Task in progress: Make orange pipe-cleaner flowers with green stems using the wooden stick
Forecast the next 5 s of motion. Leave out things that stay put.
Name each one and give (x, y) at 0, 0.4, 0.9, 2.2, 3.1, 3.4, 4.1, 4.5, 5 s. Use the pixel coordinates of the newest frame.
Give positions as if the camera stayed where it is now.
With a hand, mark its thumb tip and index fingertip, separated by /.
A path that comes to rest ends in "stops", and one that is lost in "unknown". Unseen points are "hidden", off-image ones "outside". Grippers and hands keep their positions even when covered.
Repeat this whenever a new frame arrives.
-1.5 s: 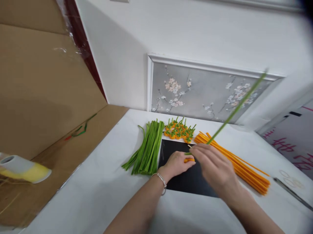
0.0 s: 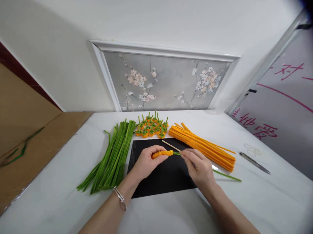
coiled orange pipe cleaner: (163, 153) (164, 155) (168, 156) (166, 153) (166, 156) (165, 156) (171, 151) (172, 154) (169, 156)
green pipe cleaner stem: (208, 168) (206, 170) (204, 165) (199, 161) (195, 164) (194, 160) (193, 153) (191, 156) (188, 157)
left hand: (168, 156)/(167, 153) (168, 158)/(169, 154) (171, 164)/(171, 150) (165, 158)/(166, 151) (168, 159)/(170, 154) (167, 158)/(169, 154) stops
right hand: (184, 155)/(180, 154) (184, 155)/(176, 153) (183, 156)/(177, 152) (184, 156)/(181, 151) (183, 159)/(180, 154) (188, 157)/(183, 156) (192, 153)/(188, 152) (189, 154)/(184, 155) (188, 156)/(184, 157)

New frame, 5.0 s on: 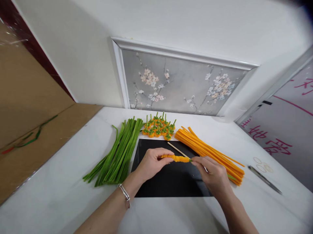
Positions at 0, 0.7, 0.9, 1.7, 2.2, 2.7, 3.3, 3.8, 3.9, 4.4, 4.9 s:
green pipe cleaner stem: (196, 162) (194, 161) (193, 161) (191, 165) (191, 164) (191, 164) (191, 165) (193, 169) (196, 169) (191, 164) (186, 161)
left hand: (172, 159)/(175, 156) (171, 158)/(173, 155) (171, 158)/(174, 155) (173, 161)/(178, 162) (176, 162)/(178, 158) (178, 166)/(177, 154) (174, 160)/(176, 158) (174, 158)/(177, 143) (178, 160)/(177, 142) (177, 153)/(183, 158) (175, 152)/(174, 158)
right hand: (195, 161)/(191, 161) (197, 161)/(192, 160) (195, 161)/(190, 161) (189, 164)/(184, 162) (191, 164)/(186, 161) (191, 163)/(186, 161) (187, 165)/(184, 156) (187, 164)/(182, 158) (189, 162)/(184, 157) (185, 163)/(181, 157) (191, 162)/(186, 161)

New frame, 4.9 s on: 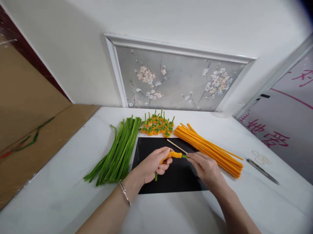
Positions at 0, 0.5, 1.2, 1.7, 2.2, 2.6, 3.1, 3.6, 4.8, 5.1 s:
coiled orange pipe cleaner: (172, 155) (174, 158) (170, 158) (171, 143) (174, 146) (172, 142) (169, 140) (174, 141) stops
green pipe cleaner stem: (185, 157) (183, 160) (187, 156) (194, 167) (194, 161) (186, 152) (182, 151) (186, 149) (188, 151) (190, 152)
left hand: (173, 149)/(173, 155) (178, 156)/(177, 160) (168, 144)/(177, 154) (164, 148)/(169, 139) (171, 151)/(171, 143) (173, 149)/(169, 143) (168, 144)/(165, 140) (174, 149)/(171, 145) stops
right hand: (189, 158)/(185, 157) (187, 158)/(183, 160) (189, 156)/(185, 155) (192, 163)/(183, 166) (192, 162)/(186, 154) (183, 162)/(179, 163) (184, 163)/(181, 168) (183, 161)/(179, 166) (180, 166)/(177, 168) (181, 166)/(180, 172)

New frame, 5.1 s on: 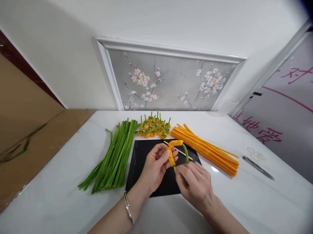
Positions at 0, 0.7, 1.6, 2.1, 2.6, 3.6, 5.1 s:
coiled orange pipe cleaner: (172, 145) (169, 144) (173, 148) (174, 148) (171, 148) (176, 149) (174, 166)
green pipe cleaner stem: (186, 154) (184, 153) (185, 154) (187, 154) (184, 154) (186, 157) (187, 176)
left hand: (171, 151)/(168, 147) (170, 149)/(166, 148) (174, 154)/(167, 153) (176, 156)/(170, 153) (172, 153)/(166, 151) (177, 157)/(171, 154) (177, 168)/(181, 167)
right hand: (178, 169)/(177, 175) (181, 165)/(177, 165) (181, 166)/(178, 169) (183, 166)/(179, 168) (181, 167)/(177, 170) (178, 170)/(174, 170) (186, 168)/(183, 167)

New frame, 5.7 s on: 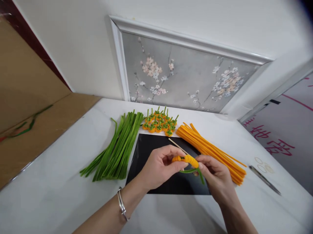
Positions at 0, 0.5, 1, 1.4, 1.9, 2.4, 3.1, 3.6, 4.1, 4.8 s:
coiled orange pipe cleaner: (186, 159) (186, 159) (184, 165) (188, 165) (186, 164) (181, 161) (186, 166) (186, 157) (184, 152) (183, 152)
green pipe cleaner stem: (193, 171) (192, 170) (187, 164) (193, 157) (192, 150) (189, 159) (184, 171) (194, 165) (190, 162) (192, 166)
left hand: (188, 165)/(187, 160) (187, 165)/(183, 162) (185, 168)/(186, 162) (186, 167)/(192, 166) (187, 169)/(193, 163) (185, 165)/(191, 161) (184, 161)/(187, 164) (184, 157)/(184, 155) (182, 155)/(183, 150) (182, 153)/(182, 148)
right hand: (197, 164)/(194, 162) (197, 164)/(194, 161) (192, 167)/(188, 164) (199, 168)/(195, 170) (198, 170)/(194, 166) (195, 169)/(187, 165) (194, 165)/(189, 169) (197, 164)/(194, 152) (199, 161)/(197, 161) (200, 163)/(198, 160)

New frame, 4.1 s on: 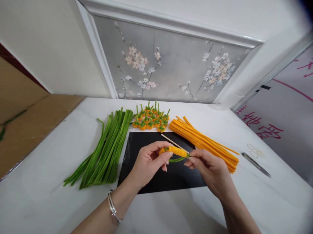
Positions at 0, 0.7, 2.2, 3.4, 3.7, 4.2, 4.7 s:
coiled orange pipe cleaner: (174, 150) (174, 150) (173, 161) (174, 165) (173, 163) (174, 164) (174, 168)
green pipe cleaner stem: (181, 159) (184, 163) (186, 172) (190, 177) (188, 177) (189, 179) (189, 181)
left hand: (172, 153)/(173, 148) (172, 151)/(173, 146) (176, 165)/(179, 162) (177, 169)/(179, 166) (175, 167)/(178, 164) (178, 171)/(179, 167) (177, 174)/(180, 173)
right hand: (191, 157)/(189, 157) (191, 160)/(190, 156) (189, 170)/(189, 180) (189, 174)/(189, 184) (192, 175)/(193, 187) (190, 177)/(190, 188) (189, 179)/(191, 191)

